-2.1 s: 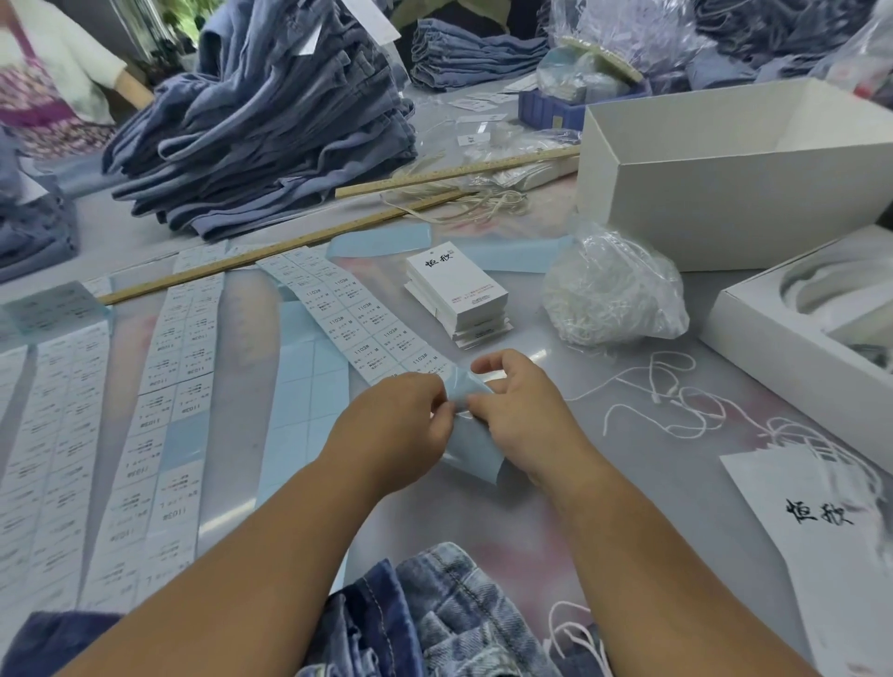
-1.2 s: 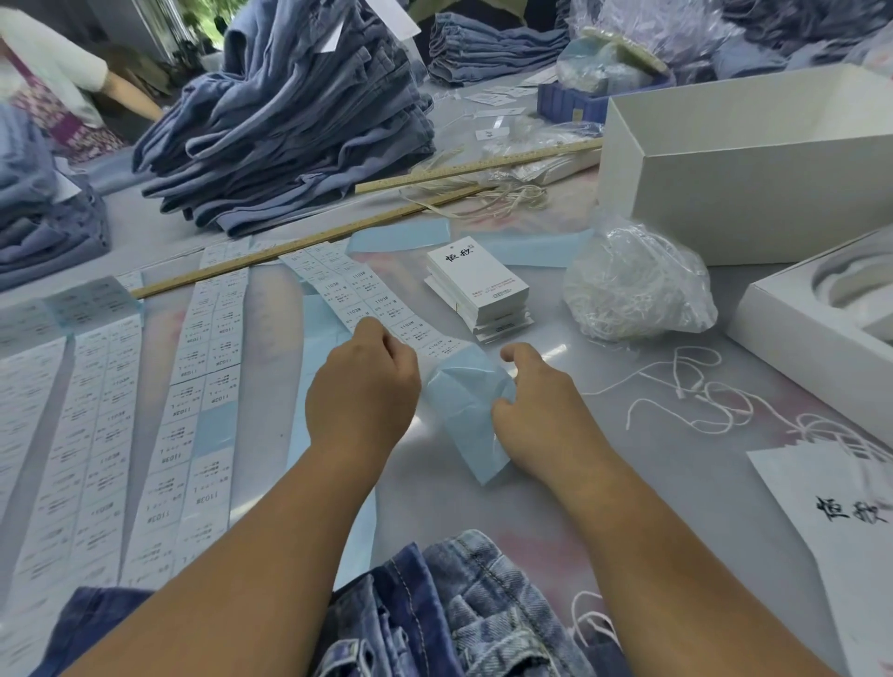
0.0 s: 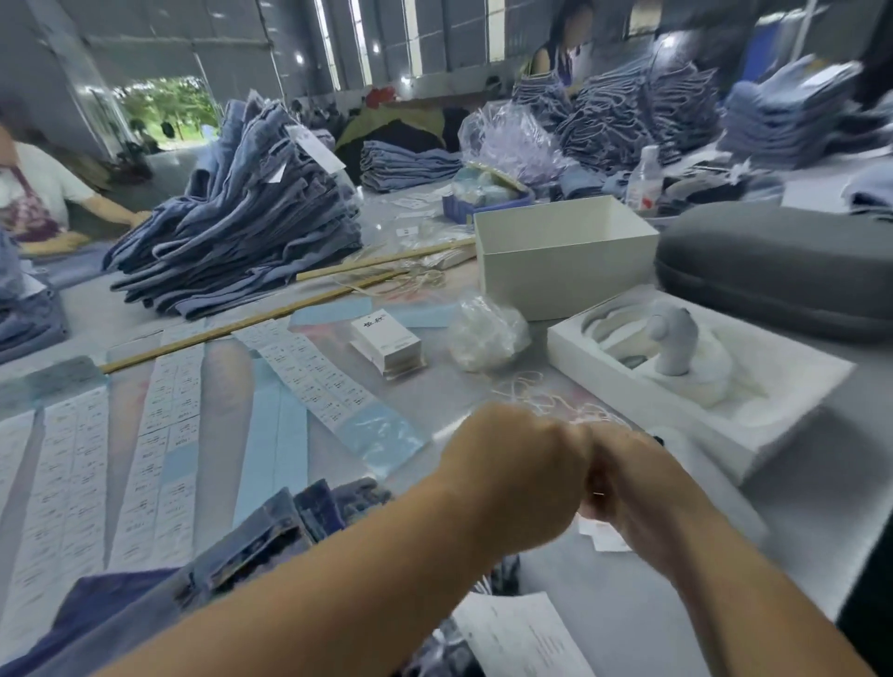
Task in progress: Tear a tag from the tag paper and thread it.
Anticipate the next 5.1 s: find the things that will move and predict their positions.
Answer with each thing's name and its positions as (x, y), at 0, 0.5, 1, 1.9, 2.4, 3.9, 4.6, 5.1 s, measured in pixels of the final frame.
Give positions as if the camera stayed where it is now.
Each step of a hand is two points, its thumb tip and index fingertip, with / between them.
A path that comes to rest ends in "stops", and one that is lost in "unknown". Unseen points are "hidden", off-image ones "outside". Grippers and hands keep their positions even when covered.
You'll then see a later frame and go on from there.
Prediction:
small printed sticker label: (508, 399) (631, 456) (628, 494) (603, 483) (570, 488) (551, 495) stops
white hang tag with calligraphy: (607, 485) (607, 485) (607, 485) (559, 486) (550, 485) stops
left hand: (558, 465)/(555, 462) (618, 437)/(597, 447) (610, 549)/(592, 484) (535, 516)/(529, 501) (521, 488)/(517, 496) (520, 494)/(519, 488) (526, 499)/(519, 492) (525, 501)/(513, 485)
right hand: (564, 449)/(577, 466) (630, 459)/(631, 465) (641, 494)/(643, 504) (612, 477)/(630, 498) (575, 479)/(572, 490) (560, 487)/(561, 490) (556, 455)/(590, 428) (556, 470)/(586, 434)

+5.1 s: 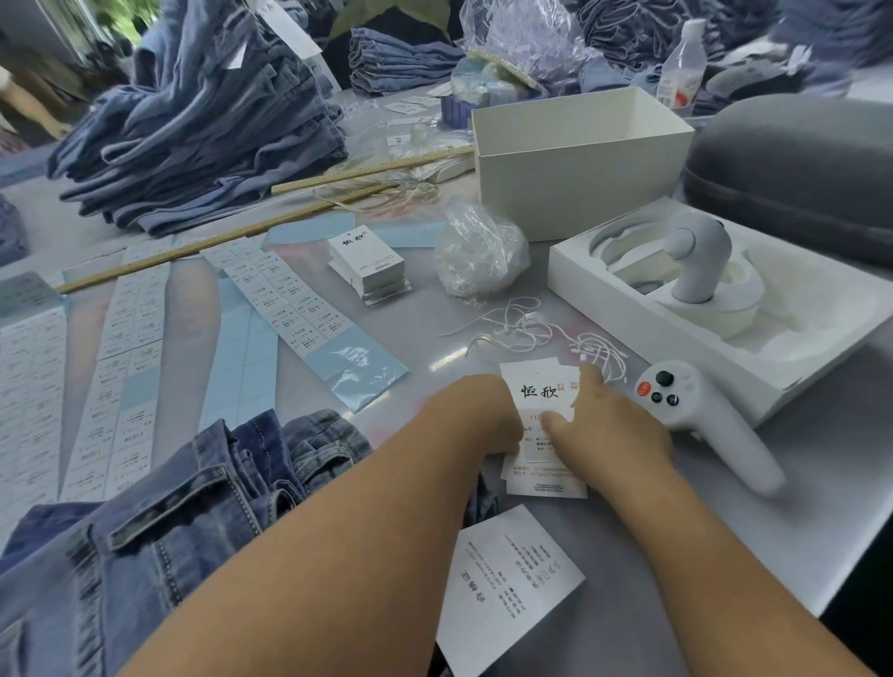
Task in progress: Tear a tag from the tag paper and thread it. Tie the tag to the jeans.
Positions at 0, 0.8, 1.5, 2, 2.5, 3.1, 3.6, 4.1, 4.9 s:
small printed sticker label: (539, 436) (534, 421) (531, 419) (509, 299) (154, 489) outside outside outside outside
white hang tag with calligraphy: (539, 424) (534, 418) (534, 415) (509, 276) (145, 486) outside outside outside outside
white tag string: (592, 352) (585, 387) (588, 373) (558, 331) (264, 320) (171, 614) (252, 674) (239, 623) (218, 540)
left hand: (511, 437)/(498, 421) (547, 440)/(505, 435) (499, 401)/(507, 402) (481, 308)/(499, 303) (109, 516)/(184, 476) outside outside outside (97, 652)/outside
right hand: (548, 405)/(585, 367) (582, 423)/(576, 375) (600, 405)/(587, 404) (585, 319)/(574, 330) (280, 319)/(253, 356) (183, 586)/(170, 653) (241, 569)/(239, 670) (302, 633)/outside (223, 510)/(195, 596)

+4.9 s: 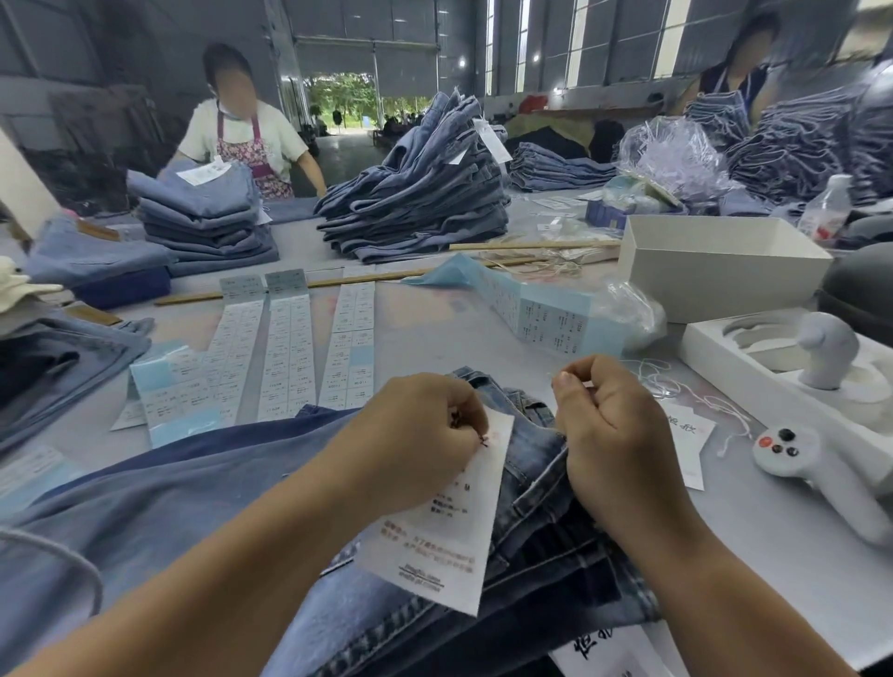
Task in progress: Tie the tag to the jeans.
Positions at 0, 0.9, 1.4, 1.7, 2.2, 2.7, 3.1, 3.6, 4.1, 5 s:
small printed sticker label: (446, 500) (496, 569) (493, 558) (494, 568) (499, 575) (548, 537) (527, 558) (501, 571) (566, 603) hidden
white hang tag with calligraphy: (444, 514) (499, 555) (493, 552) (494, 557) (496, 557) (548, 539) (527, 558) (499, 562) (566, 595) (642, 638)
white tag string: (555, 380) (528, 390) (557, 383) (526, 425) (538, 416) (536, 415) (535, 415) (505, 401) (547, 431) (550, 470)
left hand: (476, 423)/(492, 440) (541, 492)/(529, 394) (537, 498)/(529, 412) (550, 497)/(541, 413) (562, 489)/(565, 402) (514, 399)/(541, 405) (545, 437)/(550, 446) (486, 391)/(497, 405) (532, 407)/(546, 421) (538, 465)/(529, 462)
right hand: (560, 367)/(552, 394) (533, 373)/(526, 399) (567, 375)/(563, 406) (529, 424)/(532, 449) (545, 434)/(541, 454) (533, 420)/(538, 444) (538, 415)/(538, 440) (544, 442)/(552, 471) (529, 432)/(560, 482) (561, 497)/(594, 518)

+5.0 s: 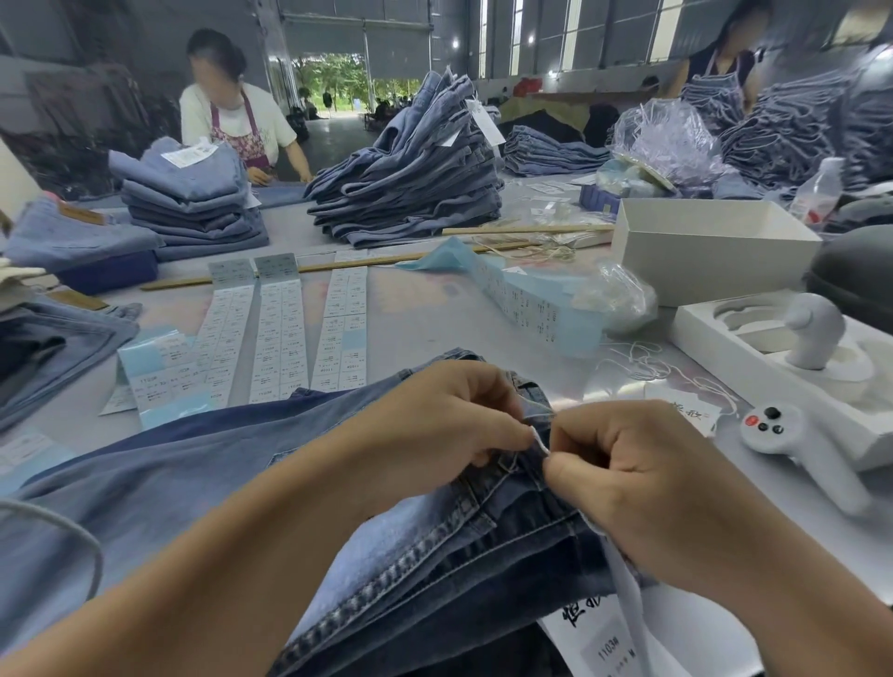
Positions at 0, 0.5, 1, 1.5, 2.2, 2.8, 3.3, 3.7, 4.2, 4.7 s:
small printed sticker label: hidden hidden hidden hidden (548, 594) (600, 552) (603, 577) (599, 581) (608, 591) (610, 600)
white hang tag with calligraphy: (628, 600) (598, 609) (539, 588) (565, 550) (547, 563) (593, 545) (599, 571) (594, 574) (600, 578) (601, 586)
white tag string: (540, 442) (547, 459) (554, 475) (537, 422) (531, 433) (546, 416) (529, 418) (537, 399) (526, 404) (541, 458)
left hand: (528, 439)/(519, 435) (478, 432)/(527, 428) (509, 410)/(517, 421) (522, 381)/(530, 386) (544, 383)/(540, 389) (532, 382)/(535, 384) (513, 413)/(536, 407) (517, 412)/(546, 405) (513, 424)/(533, 411) (517, 427)/(543, 423)
right hand: (550, 468)/(582, 488) (533, 467)/(558, 482) (565, 450)/(549, 471) (607, 443)/(562, 442) (520, 448)/(515, 409) (549, 371)/(532, 393) (523, 386)/(523, 415) (528, 399)/(523, 393) (508, 399)/(518, 419) (527, 410)/(514, 448)

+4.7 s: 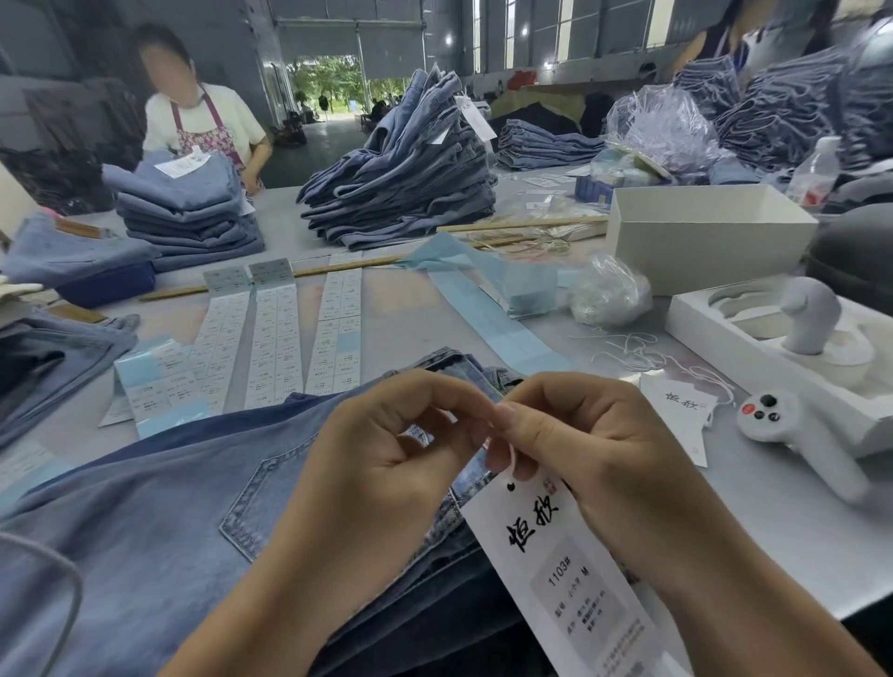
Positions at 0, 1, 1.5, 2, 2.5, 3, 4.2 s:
small printed sticker label: (578, 600) (577, 615) (562, 606) (574, 593) (578, 602) (577, 604) (565, 622)
white hang tag with calligraphy: (569, 586) (567, 588) (553, 578) (566, 573) (568, 579) (558, 570) (545, 576)
white tag string: (511, 458) (513, 456) (515, 448) (524, 452) stops
left hand: (487, 427)/(511, 422) (498, 413)/(510, 408) (481, 406)/(510, 405) (502, 408)/(495, 414) (501, 415)/(485, 412) (510, 405)/(485, 406) (514, 406)/(490, 412)
right hand: (495, 410)/(485, 448) (494, 418)/(481, 449) (516, 398)/(508, 405) (515, 391)/(506, 396) (498, 402)/(489, 400) (509, 399)/(497, 402) (517, 408)/(502, 405)

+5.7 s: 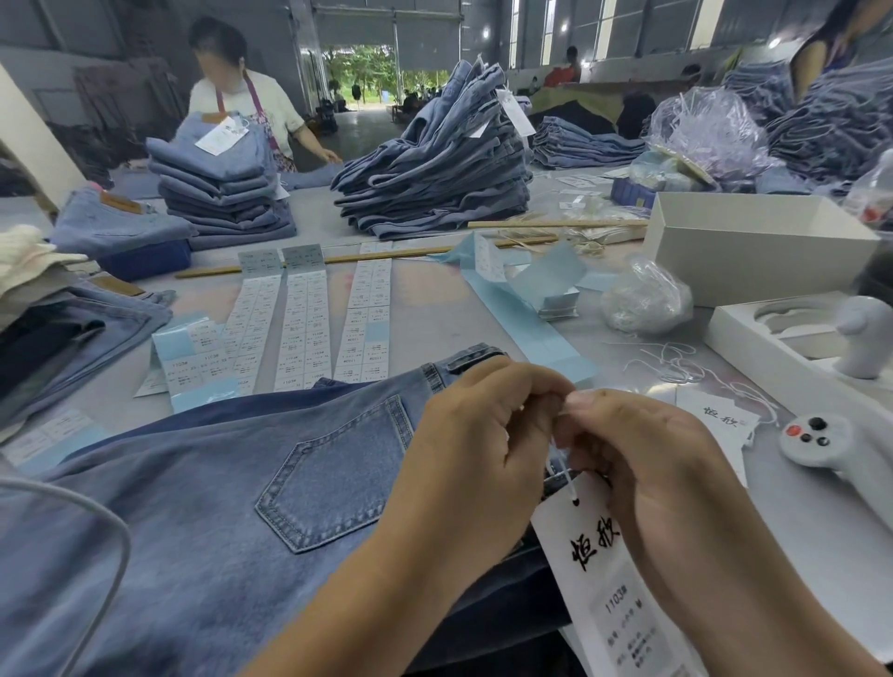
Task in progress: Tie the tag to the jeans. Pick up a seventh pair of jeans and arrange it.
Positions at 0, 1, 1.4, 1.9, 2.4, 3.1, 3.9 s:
small printed sticker label: (631, 631) (627, 622) (602, 608) hidden hidden hidden hidden
white hang tag with calligraphy: (617, 593) (610, 588) (593, 576) hidden hidden hidden hidden
white tag string: (568, 475) (555, 486) (536, 456) hidden hidden hidden hidden
cream jeans: (25, 265) (25, 265) (25, 265) (25, 265) (25, 265) outside outside
left hand: (553, 396)/(579, 400) (559, 466)/(547, 459) (467, 451)/(459, 464) (278, 469)/(255, 425) (124, 496)/(90, 461) outside outside
right hand: (569, 414)/(542, 446) (548, 462)/(557, 506) (529, 425)/(536, 454) (382, 434)/(402, 410) (198, 548)/(215, 484) outside outside

